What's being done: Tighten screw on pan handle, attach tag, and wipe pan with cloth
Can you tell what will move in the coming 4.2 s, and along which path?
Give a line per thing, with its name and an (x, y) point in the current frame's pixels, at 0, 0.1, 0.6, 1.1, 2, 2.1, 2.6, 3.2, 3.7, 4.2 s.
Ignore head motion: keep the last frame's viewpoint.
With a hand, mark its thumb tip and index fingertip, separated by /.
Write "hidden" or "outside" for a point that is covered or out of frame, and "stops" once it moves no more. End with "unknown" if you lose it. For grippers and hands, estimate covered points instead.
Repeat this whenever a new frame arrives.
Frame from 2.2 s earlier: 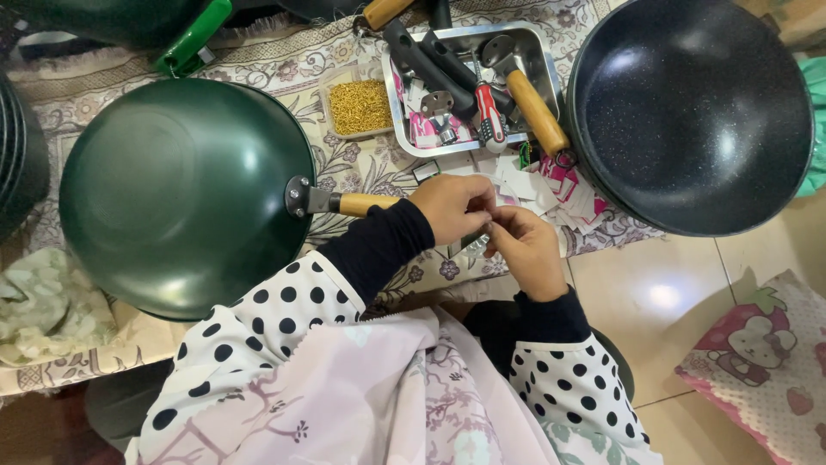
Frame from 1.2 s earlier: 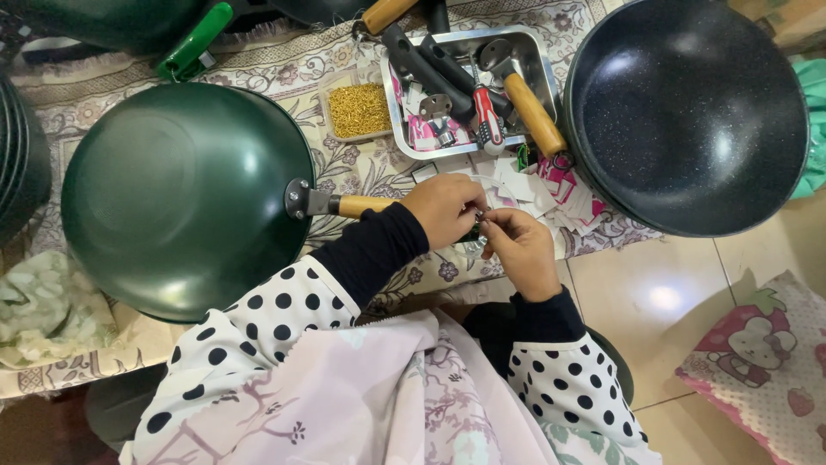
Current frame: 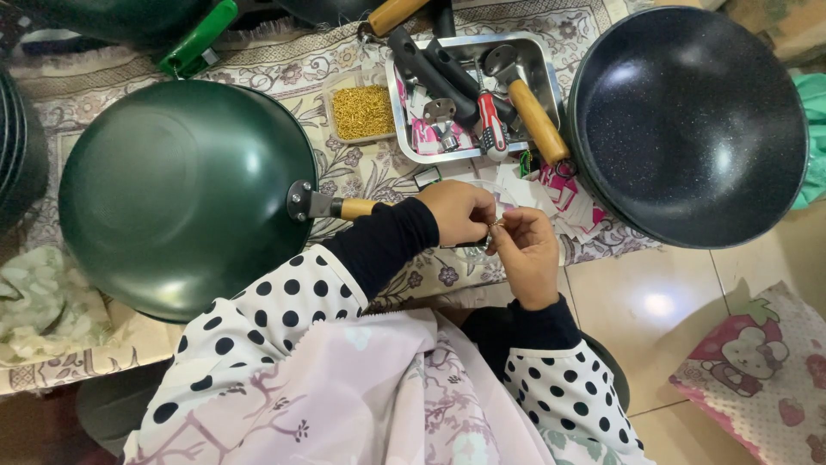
right hand: (495, 227)/(507, 215) (493, 227)/(507, 215) (489, 227)/(496, 224) (491, 226)/(493, 226) (491, 229)/(490, 225) stops

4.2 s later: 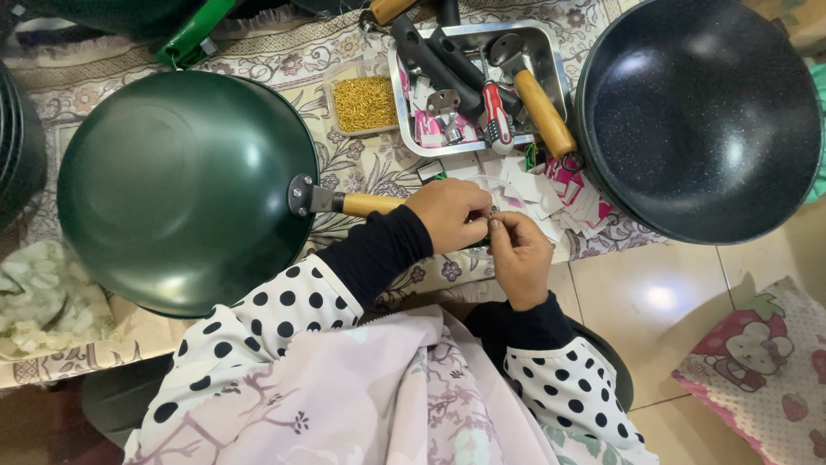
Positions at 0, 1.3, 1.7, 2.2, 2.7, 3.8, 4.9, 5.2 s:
small black and green tag: (480, 242) (475, 242) (473, 245) (471, 244) (469, 243) (475, 245) (471, 251) (465, 256)

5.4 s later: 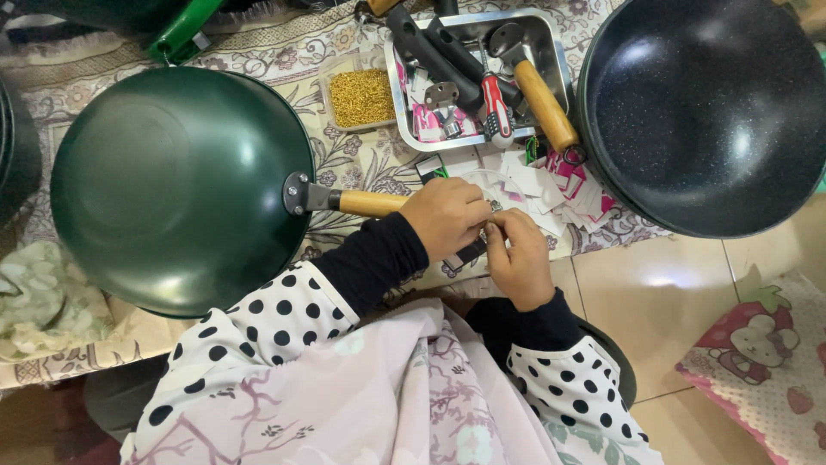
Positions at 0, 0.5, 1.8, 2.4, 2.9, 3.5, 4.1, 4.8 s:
green wok with black interior and wooden handle: (181, 190) (181, 190) (181, 190) (181, 190) (181, 190) (178, 192) (194, 194) (198, 194)
small black and green tag: (467, 253) (464, 254) (466, 249) (468, 251) (438, 250) stops
left hand: (481, 220)/(478, 216) (481, 214)/(477, 215) (482, 220)/(479, 219) (476, 228)/(470, 223) (427, 247)/(428, 234) (328, 282)/(326, 275) (234, 306)/(232, 298) (236, 313)/(226, 293)
right hand: (493, 221)/(484, 227) (489, 225)/(483, 230) (486, 231)/(484, 234) (490, 236)/(488, 232) (499, 235)/(498, 227) (379, 238)/(375, 226) (384, 216)/(372, 197) (393, 218)/(377, 195)

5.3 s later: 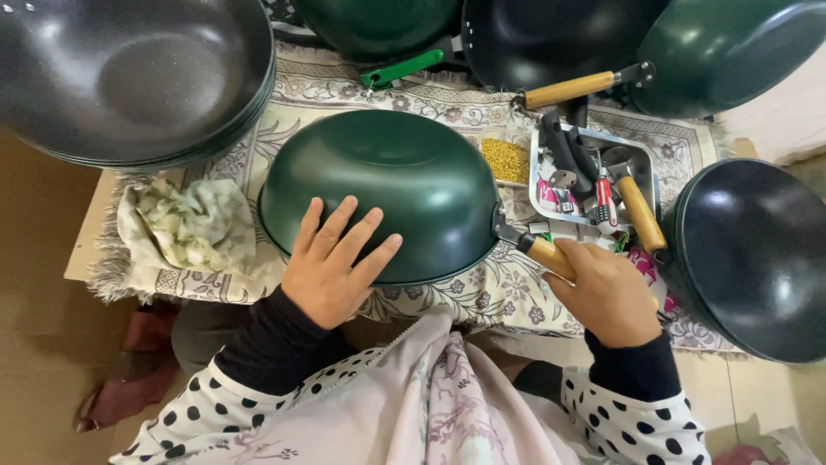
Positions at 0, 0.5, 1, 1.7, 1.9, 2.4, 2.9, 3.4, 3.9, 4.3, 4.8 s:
green wok with black interior and wooden handle: (378, 196) (384, 191) (395, 198) (378, 216) (386, 213) (393, 207) (404, 206) (390, 226) (390, 226) (406, 228) (407, 235)
crumpled white and green cloth: (188, 225) (188, 225) (188, 225) (188, 225) (188, 225) (188, 225) (211, 222) (273, 240) (401, 288) (444, 226) (380, 194)
left hand: (376, 253)/(399, 239) (396, 230)/(413, 206) (275, 161)/(260, 155) (274, 186)/(267, 165) (280, 199)/(265, 174) (257, 250)/(258, 237) (233, 239)/(162, 199) (245, 281)/(229, 242) (370, 294)/(360, 244) (311, 237)/(296, 202) (310, 256)/(299, 217)
right hand: (554, 275)/(557, 244) (542, 289)/(554, 265) (555, 317)/(549, 284) (517, 306)/(514, 283) (515, 318)/(512, 297) (522, 311)/(525, 284) (546, 245)/(550, 224) (469, 238)/(467, 206) (393, 298)/(396, 265) (451, 230)/(441, 209) (351, 230)/(350, 188)

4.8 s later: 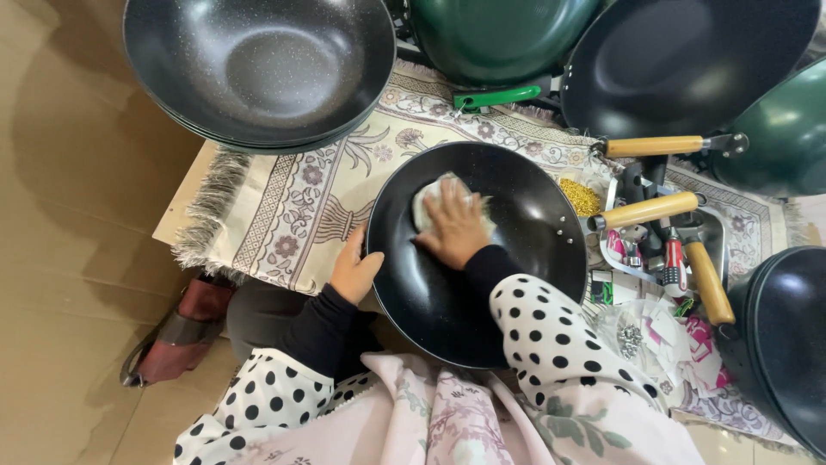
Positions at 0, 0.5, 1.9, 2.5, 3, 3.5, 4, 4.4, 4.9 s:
crumpled white and green cloth: (445, 207) (474, 306) (460, 172) (459, 333) (539, 203) (420, 186) (457, 337) (515, 243) (455, 281)
left hand: (380, 255)/(376, 216) (386, 244)/(375, 212) (380, 243)/(375, 201) (386, 225)/(382, 200) stops
right hand: (418, 237)/(424, 196) (469, 337)/(448, 306) (433, 195)/(444, 157) (461, 356)/(434, 323) (523, 233)/(516, 194) (393, 221)/(402, 177) (460, 363)/(435, 323) (497, 279)/(490, 235) (455, 317)/(439, 273)

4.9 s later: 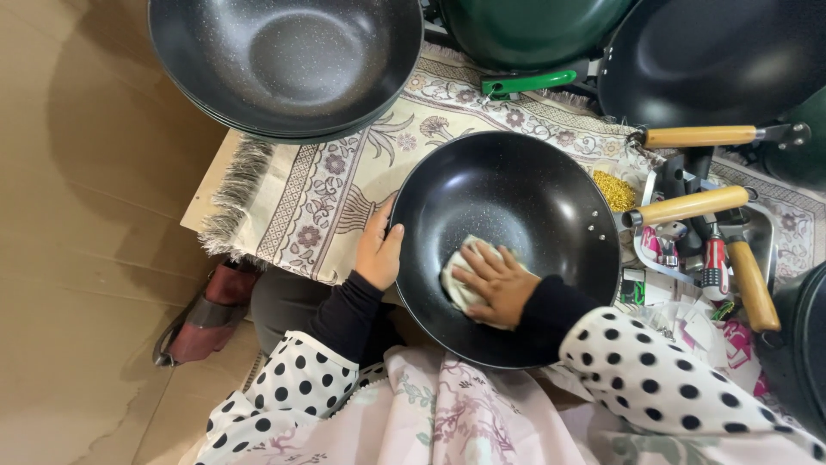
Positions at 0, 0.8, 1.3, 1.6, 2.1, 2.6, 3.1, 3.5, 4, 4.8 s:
green wok with black interior and wooden handle: (505, 249) (505, 255) (505, 244) (504, 250) (508, 257) (506, 252) (506, 254) (501, 255) (432, 266) (439, 265)
crumpled white and green cloth: (471, 276) (455, 164) (446, 324) (546, 299) (501, 160) (425, 288) (509, 233) (463, 298) (558, 288) (633, 276)
left hand: (397, 223)/(396, 194) (395, 225)/(396, 194) (394, 218)/(390, 192) (398, 218)/(401, 190) (396, 224)/(399, 194) (397, 218)/(397, 193) (403, 232)/(391, 200) (392, 259)/(376, 217) (335, 242)/(326, 193) (331, 234)/(331, 192)
right hand: (470, 313)/(455, 266) (428, 192)/(446, 148) (443, 343)/(418, 301) (533, 322)/(526, 285) (472, 182)/(478, 144) (418, 315)/(400, 269) (493, 263)/(490, 218) (453, 334)/(438, 286) (570, 314)/(562, 287) (633, 287)/(647, 273)

